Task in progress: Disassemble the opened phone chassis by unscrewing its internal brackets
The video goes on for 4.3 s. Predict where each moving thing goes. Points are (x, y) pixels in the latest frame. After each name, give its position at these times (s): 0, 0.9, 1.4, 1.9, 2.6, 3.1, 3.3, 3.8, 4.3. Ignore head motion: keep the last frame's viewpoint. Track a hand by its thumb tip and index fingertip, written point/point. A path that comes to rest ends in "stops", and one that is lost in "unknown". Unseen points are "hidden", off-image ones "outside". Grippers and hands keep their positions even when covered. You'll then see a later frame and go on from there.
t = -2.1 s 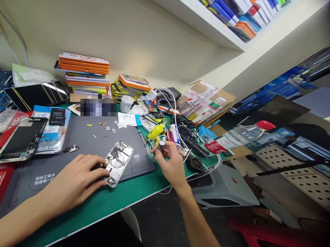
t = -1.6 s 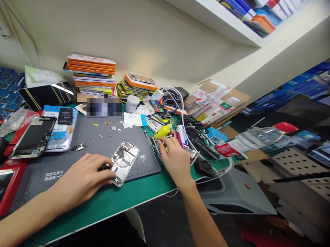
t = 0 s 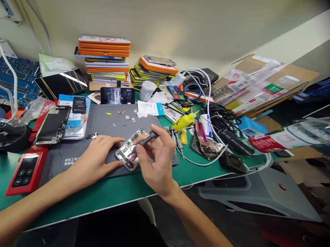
gray screwdriver with green cap: (148, 139) (131, 144) (129, 144) (124, 149) (129, 151) (140, 143) (166, 135) (179, 145) (179, 145)
left hand: (122, 161)/(125, 143) (123, 161)/(125, 145) (122, 161)/(125, 145) (122, 161)/(124, 146) (122, 159)/(122, 155) (121, 154)/(119, 157) stops
right hand: (140, 149)/(153, 128) (128, 152)/(134, 132) (127, 151)/(131, 132) (129, 155)/(124, 137) (126, 159)/(135, 138) (135, 150)/(149, 129) (154, 139)/(174, 119) (182, 130)/(177, 126) (172, 134)/(176, 138)

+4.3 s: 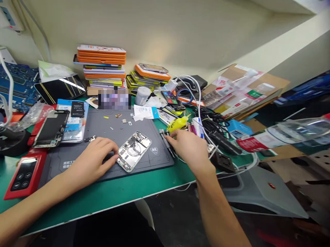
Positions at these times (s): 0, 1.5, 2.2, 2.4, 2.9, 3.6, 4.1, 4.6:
opened silver phone chassis: (134, 152) (127, 156) (128, 155) (128, 156) (128, 157) (129, 155) (129, 157) (130, 153)
dark gray precision screwdriver: (169, 141) (126, 146) (122, 145) (122, 144) (122, 146) (124, 146) (125, 146) (135, 142)
left hand: (117, 155)/(117, 157) (113, 147)/(113, 153) (113, 147)/(113, 153) (113, 147)/(113, 152) (113, 148)/(113, 153) (114, 150)/(114, 153) (115, 149)/(114, 153) (117, 152)/(117, 156)
right hand: (166, 136)/(170, 140) (124, 147)/(125, 134) (121, 147)/(117, 133) (120, 147)/(116, 133) (125, 149)/(119, 135) (129, 151)/(123, 135) (131, 151)/(125, 133) (131, 147)/(138, 129)

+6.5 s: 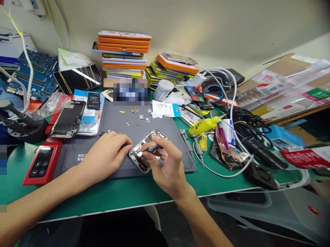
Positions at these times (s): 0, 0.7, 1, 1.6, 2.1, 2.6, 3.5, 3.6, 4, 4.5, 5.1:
dark gray precision screwdriver: (152, 149) (151, 151) (153, 148) (162, 142) (174, 147) (153, 162) (156, 163) (150, 167) (147, 163) (130, 129) (165, 117)
left hand: (132, 146)/(130, 152) (131, 145)/(129, 151) (132, 145)/(130, 151) (137, 151)/(135, 156) (132, 145)/(132, 148) (126, 143)/(125, 147) (131, 150)/(128, 154) (128, 147)/(127, 151) (115, 129)/(114, 130) (112, 126)/(109, 127) (125, 129)/(123, 130)
right hand: (147, 154)/(153, 139) (150, 158)/(151, 139) (155, 157)/(157, 136) (158, 148)/(170, 128) (170, 141)/(172, 125) (142, 162)/(134, 153) (142, 160)/(138, 148) (139, 163)/(138, 151) (140, 160)/(136, 156) (135, 131)/(130, 129) (163, 118)/(154, 113)

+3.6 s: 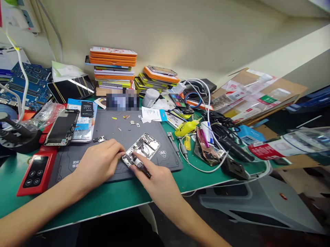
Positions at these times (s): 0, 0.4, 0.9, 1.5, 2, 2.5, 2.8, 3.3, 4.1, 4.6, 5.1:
dark gray precision screwdriver: (143, 169) (140, 166) (123, 135) (153, 123) (151, 126) (155, 122) (157, 121) (155, 122) (159, 122) stops
small silver notched bracket: hidden hidden hidden (121, 137) (122, 137) (115, 142) stops
left hand: (121, 151)/(121, 155) (109, 135)/(109, 136) (106, 132)/(103, 134) (119, 134)/(117, 136) (123, 136)/(120, 137) (119, 140)/(114, 139) (109, 128)/(106, 129) (115, 131)/(110, 135) (111, 123)/(107, 126) (106, 112)/(104, 115) (116, 129)/(113, 130)
right hand: (132, 166)/(131, 155) (133, 163)/(130, 160) (127, 136)/(123, 135) (152, 123)/(144, 119) (152, 127)/(142, 120) (155, 124)/(148, 114) (155, 122)/(149, 114) (155, 123)/(148, 115) (157, 123)/(151, 113) stops

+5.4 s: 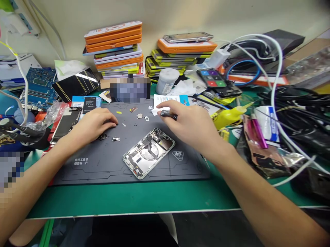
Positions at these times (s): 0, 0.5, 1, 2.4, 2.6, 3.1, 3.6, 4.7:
dark gray precision screwdriver: (169, 115) (148, 115) (131, 111) (150, 127) (154, 124) (159, 120) (164, 113) (161, 121)
small square metal plate: (140, 116) hidden hidden hidden hidden (115, 120) stops
left hand: (116, 123)/(117, 125) (110, 121)/(111, 123) (98, 108)/(101, 109) (117, 124)/(117, 123) (119, 125)/(119, 126) (111, 121)/(112, 123) (111, 124)/(110, 124) (111, 122)/(113, 119)
right hand: (166, 116)/(158, 108) (145, 117)/(140, 112) (126, 115)/(124, 114) (150, 127)/(138, 123) (153, 124)/(141, 119) (156, 120)/(145, 115) (159, 116)/(148, 111) (156, 121)/(145, 116)

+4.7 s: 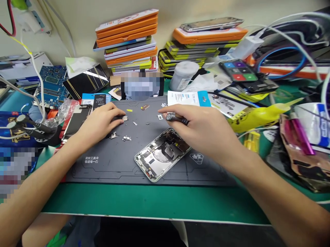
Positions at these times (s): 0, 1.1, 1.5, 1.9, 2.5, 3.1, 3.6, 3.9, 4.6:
dark gray precision screwdriver: (177, 119) (178, 121) (176, 122) (177, 122) (177, 122) (173, 109) (151, 123) (151, 127) (150, 133)
small square metal plate: (125, 118) (119, 115) (119, 120) (119, 122) (118, 125) (119, 123) (118, 120) (120, 124) (120, 123)
left hand: (121, 120)/(123, 117) (116, 114)/(118, 114) (116, 116)/(120, 119) (117, 117)/(120, 119) (119, 126)/(121, 123) (121, 122)/(122, 123) (120, 119)/(119, 119) (121, 127)/(121, 124) (117, 125)/(125, 116)
right hand: (171, 119)/(158, 114) (172, 121)/(159, 116) (171, 122)/(158, 117) (171, 121)/(159, 116) (171, 122)/(159, 116) (165, 118)/(154, 105) (151, 128)/(141, 107) (152, 132)/(141, 113) (153, 138)/(135, 121)

